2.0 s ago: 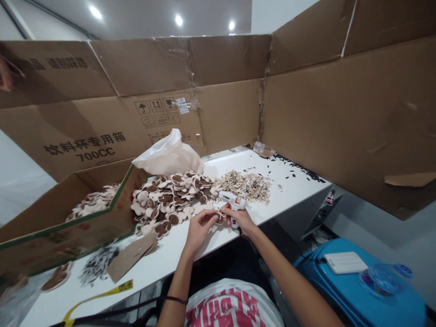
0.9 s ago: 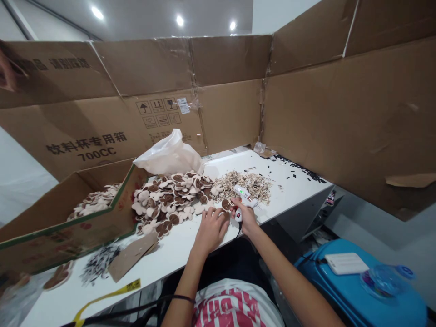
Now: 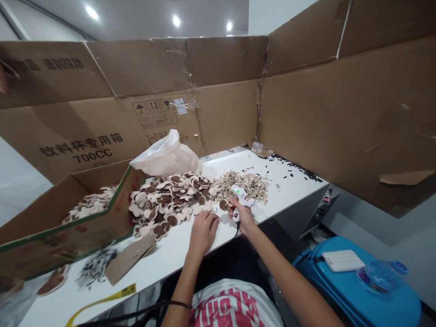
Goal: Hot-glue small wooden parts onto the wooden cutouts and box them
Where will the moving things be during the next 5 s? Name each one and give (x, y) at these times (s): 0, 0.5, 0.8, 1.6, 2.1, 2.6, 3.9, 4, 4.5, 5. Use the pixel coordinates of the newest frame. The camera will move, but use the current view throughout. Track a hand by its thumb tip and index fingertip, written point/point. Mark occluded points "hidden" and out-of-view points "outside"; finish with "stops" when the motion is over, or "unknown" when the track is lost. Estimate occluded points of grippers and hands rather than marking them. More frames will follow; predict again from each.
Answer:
left hand: (217, 219)/(219, 221) (214, 216)/(215, 221) (216, 217)/(217, 220) (213, 216)/(214, 224) (212, 215)/(210, 216) (214, 219)/(215, 223) (217, 221)/(217, 223) (216, 219)/(217, 222) (215, 217)/(216, 214) (216, 218)/(219, 219)

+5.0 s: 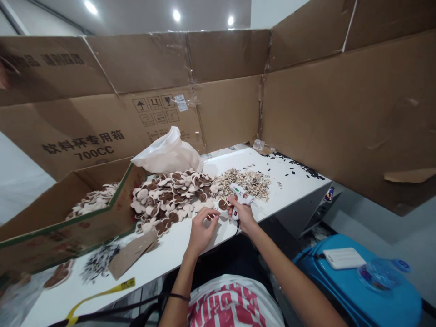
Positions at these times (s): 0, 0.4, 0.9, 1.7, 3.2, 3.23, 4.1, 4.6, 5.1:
white hot glue gun: (240, 193) (238, 195) (236, 196) (235, 198) stops
brown and cream cutout: (223, 205) (221, 208) (220, 209) (218, 211) stops
left hand: (217, 215)/(220, 216) (219, 216)/(220, 214) (218, 215)/(219, 217) (218, 214)/(218, 216) (218, 215)/(214, 210) (219, 215)/(214, 209) (218, 216)/(217, 208) (218, 213)/(218, 223) (217, 214)/(216, 222)
right hand: (228, 197)/(231, 201) (225, 199)/(228, 202) (224, 201)/(226, 203) (222, 203)/(225, 205) stops

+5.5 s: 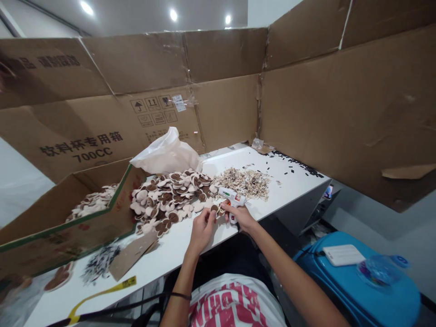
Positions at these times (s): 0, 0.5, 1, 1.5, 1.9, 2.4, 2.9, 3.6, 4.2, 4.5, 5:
brown and cream cutout: (216, 211) (216, 211) (215, 211) (214, 213) (213, 212) (213, 212) (206, 214) hidden hidden hidden hidden
brown and cream cutout: hidden hidden hidden hidden hidden hidden hidden hidden (196, 200) (205, 203) (209, 203)

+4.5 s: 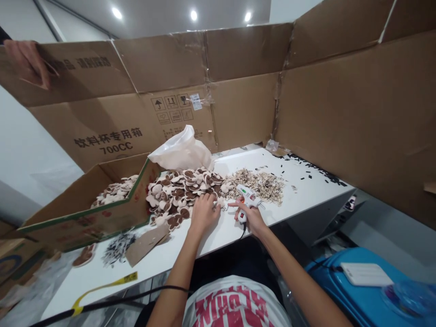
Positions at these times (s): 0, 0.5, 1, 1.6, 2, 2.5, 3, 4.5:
white hot glue gun: (248, 197) (247, 198) (249, 196) (247, 198) (246, 199) (241, 205) (238, 208) (238, 208)
brown and cream cutout: (217, 201) (220, 201) (226, 206) (224, 206) (217, 201) (213, 203) stops
left hand: (219, 205)/(217, 203) (222, 205)/(219, 200) (226, 209)/(226, 209) (227, 209)/(225, 207) (221, 207)/(214, 205) (216, 206)/(211, 204) stops
right hand: (236, 201)/(238, 202) (237, 201)/(237, 204) (238, 199)/(238, 202) (235, 201)/(236, 204) (234, 203)/(235, 207) (231, 211)/(232, 223) (229, 217)/(231, 227) (230, 217)/(233, 230)

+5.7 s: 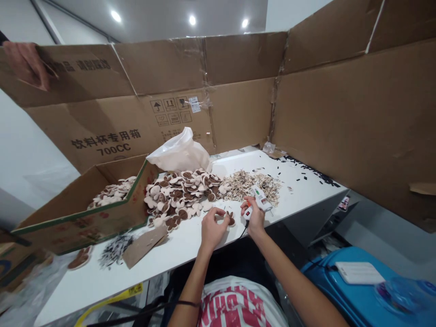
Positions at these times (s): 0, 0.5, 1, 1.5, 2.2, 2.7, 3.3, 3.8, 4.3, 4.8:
white hot glue gun: (259, 198) (260, 199) (258, 197) (252, 197) (248, 200) stops
small pale wooden part: hidden hidden (230, 196) (236, 205) (233, 206) (233, 205) (234, 206) hidden hidden hidden
left hand: (228, 217)/(225, 217) (235, 196)/(234, 196) (231, 197)/(232, 199) (234, 207)/(236, 209) stops
right hand: (249, 197)/(246, 200) (250, 196)/(247, 198) (245, 196)/(244, 199) (238, 201)/(239, 202) (233, 206)/(235, 208) (234, 205)/(235, 208) stops

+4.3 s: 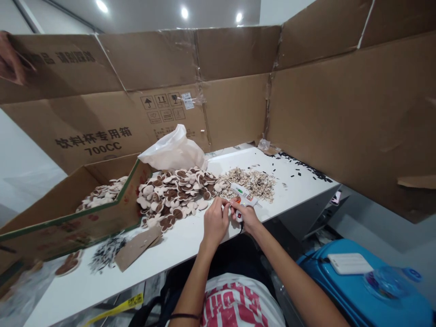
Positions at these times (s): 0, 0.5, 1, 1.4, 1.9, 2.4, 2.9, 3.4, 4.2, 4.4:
left hand: (227, 205)/(230, 208) (228, 204)/(229, 208) (224, 202)/(224, 203) (226, 203)/(227, 201) (228, 205)/(228, 207) (225, 203)/(226, 205) (225, 203)/(227, 205) (224, 202)/(225, 203) (225, 203)/(226, 204) (219, 200)/(219, 201)

